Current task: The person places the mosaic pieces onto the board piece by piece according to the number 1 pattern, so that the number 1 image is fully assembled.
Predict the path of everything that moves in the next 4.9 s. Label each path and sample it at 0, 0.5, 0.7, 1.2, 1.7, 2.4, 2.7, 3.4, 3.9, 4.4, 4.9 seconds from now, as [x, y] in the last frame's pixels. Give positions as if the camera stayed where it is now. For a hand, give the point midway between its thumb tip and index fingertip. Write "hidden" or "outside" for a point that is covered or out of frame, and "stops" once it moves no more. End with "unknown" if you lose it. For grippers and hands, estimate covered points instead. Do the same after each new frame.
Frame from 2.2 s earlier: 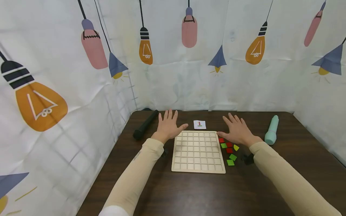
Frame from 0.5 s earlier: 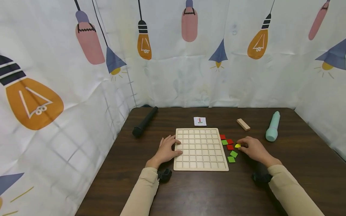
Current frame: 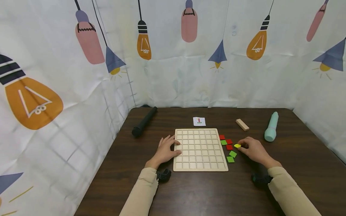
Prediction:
yellow mosaic tile: [237, 146] [226, 138] [216, 138] [197, 138] [194, 136] stops
right hand: [235, 148] [222, 140] [213, 139] [194, 138] [190, 136] [187, 135] [187, 136] [199, 134] [217, 134] [227, 137] [227, 140]

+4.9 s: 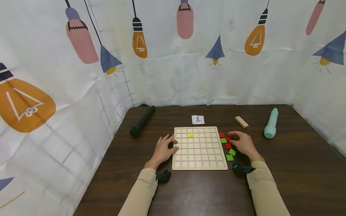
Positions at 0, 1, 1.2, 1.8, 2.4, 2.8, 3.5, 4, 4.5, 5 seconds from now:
red mosaic tile: [228, 139] [229, 138] [230, 137] [219, 135] [205, 134] [201, 133] [197, 135] stops
right hand: [225, 138] [226, 139] [227, 138] [215, 136] [202, 135] [197, 135] [193, 135] stops

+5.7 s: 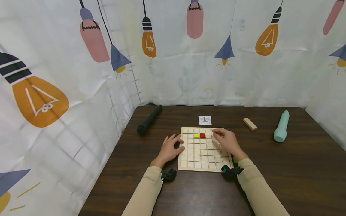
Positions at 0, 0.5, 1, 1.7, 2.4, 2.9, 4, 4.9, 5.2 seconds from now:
red mosaic tile: [229, 137] [229, 137] [229, 137] [229, 137] [234, 137] [236, 137] [223, 134] [205, 140] [204, 140]
right hand: [209, 133] [225, 129] [230, 133] [226, 137] [232, 138] [233, 139] [219, 136] [200, 141] [199, 142]

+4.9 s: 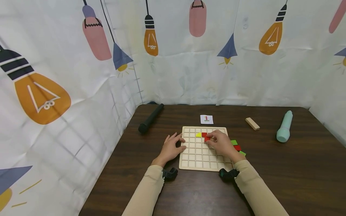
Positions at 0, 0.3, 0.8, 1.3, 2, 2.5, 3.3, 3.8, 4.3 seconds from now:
right hand: [202, 141] [201, 141] [200, 141] [200, 141] [200, 141] [200, 140] [221, 136] [235, 140] [235, 147]

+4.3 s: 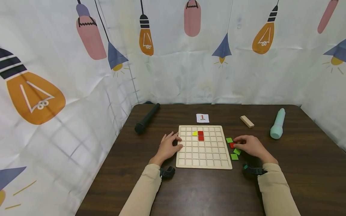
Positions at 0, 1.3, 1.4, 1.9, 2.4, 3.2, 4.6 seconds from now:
red mosaic tile: [232, 145] [234, 142] [233, 141] [228, 138] [216, 139] [203, 143] [201, 143]
right hand: [230, 145] [231, 144] [231, 143] [225, 139] [212, 142] [199, 144] [197, 145]

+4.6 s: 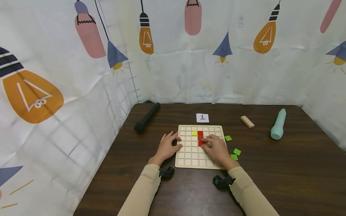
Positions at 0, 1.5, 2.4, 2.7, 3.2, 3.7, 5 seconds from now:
green mosaic tile: [228, 138] [228, 138] [228, 138] [230, 138] [230, 138] [232, 136] [209, 141]
right hand: [197, 145] [218, 135] [226, 138] [227, 138] [228, 139] [229, 137] [204, 142]

